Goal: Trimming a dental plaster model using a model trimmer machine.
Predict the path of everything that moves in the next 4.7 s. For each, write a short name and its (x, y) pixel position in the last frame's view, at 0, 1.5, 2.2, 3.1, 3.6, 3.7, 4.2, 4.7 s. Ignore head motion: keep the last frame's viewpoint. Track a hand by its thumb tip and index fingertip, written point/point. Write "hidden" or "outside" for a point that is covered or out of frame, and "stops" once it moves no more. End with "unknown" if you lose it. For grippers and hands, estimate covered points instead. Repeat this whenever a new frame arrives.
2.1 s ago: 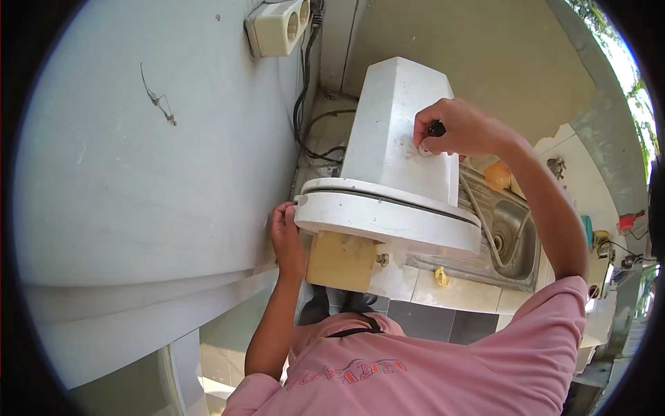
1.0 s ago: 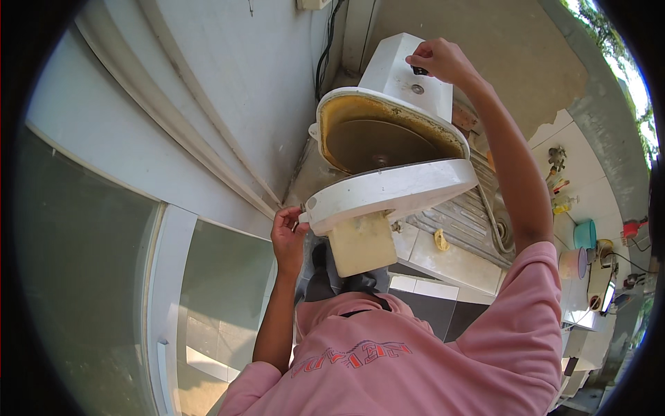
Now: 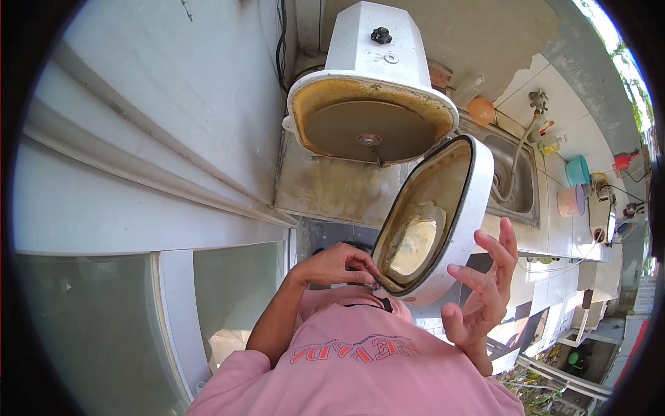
white hinged trimmer cover with tray: (432, 218) (444, 218) (440, 218) (428, 219) (376, 154) (375, 147) (374, 133) (373, 122)
left hand: (370, 279)/(374, 272) (345, 156)/(342, 164) (346, 159)/(342, 164) (318, 190)/(325, 192) (287, 172)/(301, 170) (288, 164)/(294, 159) (281, 169)/(271, 156) (304, 183)/(291, 165)
right hand: (433, 300)/(446, 275) (430, 283)/(438, 259) (428, 282)/(436, 256) (424, 296)/(440, 271) (400, 242)/(405, 225) (387, 238)/(393, 220) (365, 213)/(375, 201) (356, 206)/(369, 196)

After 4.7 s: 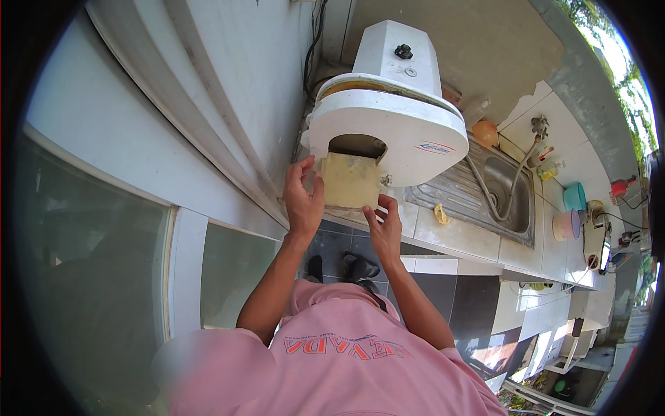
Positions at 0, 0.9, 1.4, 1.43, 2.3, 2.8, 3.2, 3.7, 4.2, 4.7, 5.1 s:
white hinged trimmer cover with tray: (389, 129) (378, 154) (377, 155) (377, 155) (376, 145) (382, 135) (383, 135) (390, 132) stops
left hand: (320, 177)/(310, 158) (352, 175)/(348, 165) (348, 172)/(348, 165) (348, 173)/(347, 165) (344, 175)/(347, 164) (301, 167)/(295, 152) (296, 139)/(306, 134) (306, 129)/(319, 121) stops
right hand: (365, 206)/(377, 198) (363, 221)/(375, 210) (365, 223)/(376, 212) (365, 223)/(377, 212) (363, 219)/(374, 209) (360, 208)/(372, 201) (364, 208)/(370, 200) (368, 204)/(373, 198) (375, 207)/(384, 199) (349, 175)/(371, 132) (392, 206)/(389, 191)

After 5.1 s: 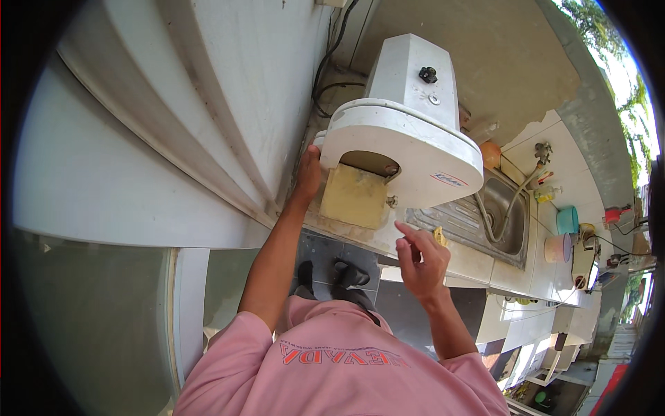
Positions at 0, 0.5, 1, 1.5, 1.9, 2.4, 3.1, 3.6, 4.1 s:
black star knob: (428, 75) (428, 75) (428, 75) (428, 75) hidden hidden hidden (427, 75) (324, 112)
metal washer: (433, 100) (430, 98) (434, 99) (442, 104) (403, 84) hidden hidden hidden hidden
white hinged trimmer cover with tray: (403, 150) (395, 161) (394, 181) (398, 176) (391, 191) (398, 175) (401, 168) (400, 171) (396, 182)
left hand: (314, 142)/(327, 137) (300, 150)/(313, 151) (298, 163)/(302, 159) (309, 153)/(317, 149) (300, 162)/(310, 153) (311, 154)/(307, 142) (310, 151)/(312, 141) (308, 154)/(315, 142) (310, 159)/(316, 148)
right hand: (400, 239)/(399, 224) (437, 98)/(428, 93) (436, 102)/(431, 94) (449, 110)/(441, 100) (412, 89)/(401, 78) (321, 142)/(317, 147) (322, 135)/(326, 133) (433, 87)/(426, 72) (329, 124)/(333, 117)

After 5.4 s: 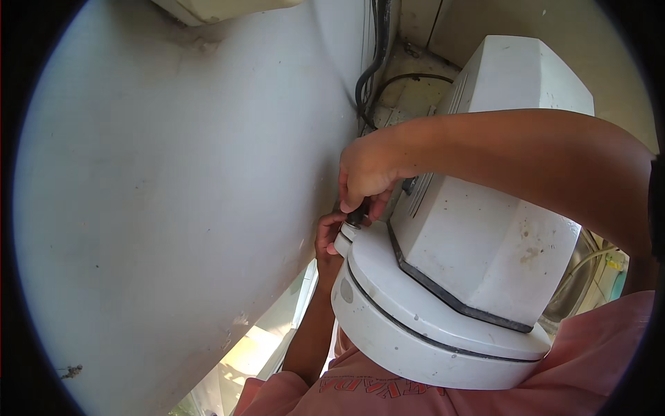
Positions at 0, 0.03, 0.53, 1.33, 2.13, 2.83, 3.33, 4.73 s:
white hinged trimmer cover with tray: (421, 356) (420, 356) (420, 359) (423, 356) (420, 351) (420, 354) (424, 353) (423, 333)
left hand: (350, 237)/(344, 212) (349, 238)/(343, 213) (338, 243)/(340, 204) (345, 236)/(336, 194) (349, 226)/(334, 195) (354, 225)/(338, 195) (350, 229)/(340, 195) (336, 227)/(339, 185)
right hand: (343, 212)/(352, 212) (342, 211)/(353, 213) (333, 208)/(367, 220) (332, 191)/(373, 211) (333, 201)/(367, 221) (331, 202)/(364, 223) (331, 214)/(368, 227) (345, 219)/(359, 219)

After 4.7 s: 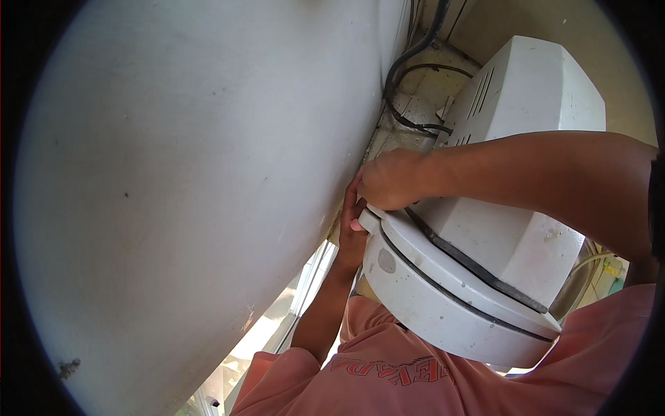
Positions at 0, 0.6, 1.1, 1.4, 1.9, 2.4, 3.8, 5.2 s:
white hinged trimmer cover with tray: (445, 314) (452, 290) (474, 268) stops
left hand: (360, 206)/(358, 167) (359, 212)/(362, 167) (359, 250)/(354, 223) (384, 277)/(376, 256) (415, 263)/(412, 233) (375, 303)/(374, 285) (364, 296)/(366, 275) (410, 97)/(376, 111)
right hand: (367, 199)/(378, 201) (370, 198)/(384, 200) (362, 178)/(386, 170) (391, 176)/(409, 165) (365, 170)/(387, 159) (386, 171)/(404, 170) (369, 148)/(410, 137) (586, 278)/(584, 273)

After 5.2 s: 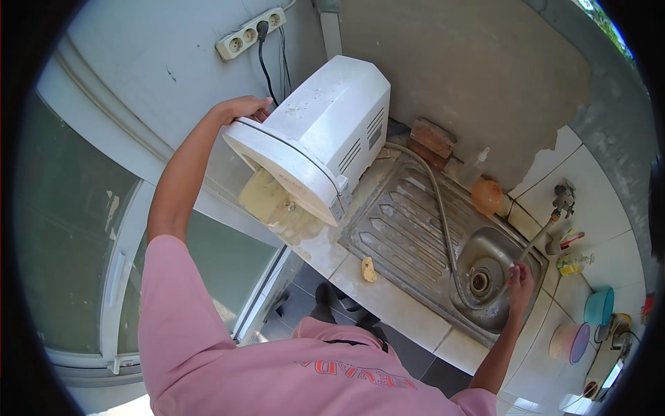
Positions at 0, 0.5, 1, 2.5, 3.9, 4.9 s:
yellow dental plaster model: (369, 270) (369, 270) (369, 270) (369, 270) (369, 270) (370, 257)
right hand: (518, 267)/(515, 265) (489, 355)/(485, 352) (479, 349)/(475, 347) (568, 176)/(577, 181) (573, 178)/(583, 174) (413, 300)/(410, 289)

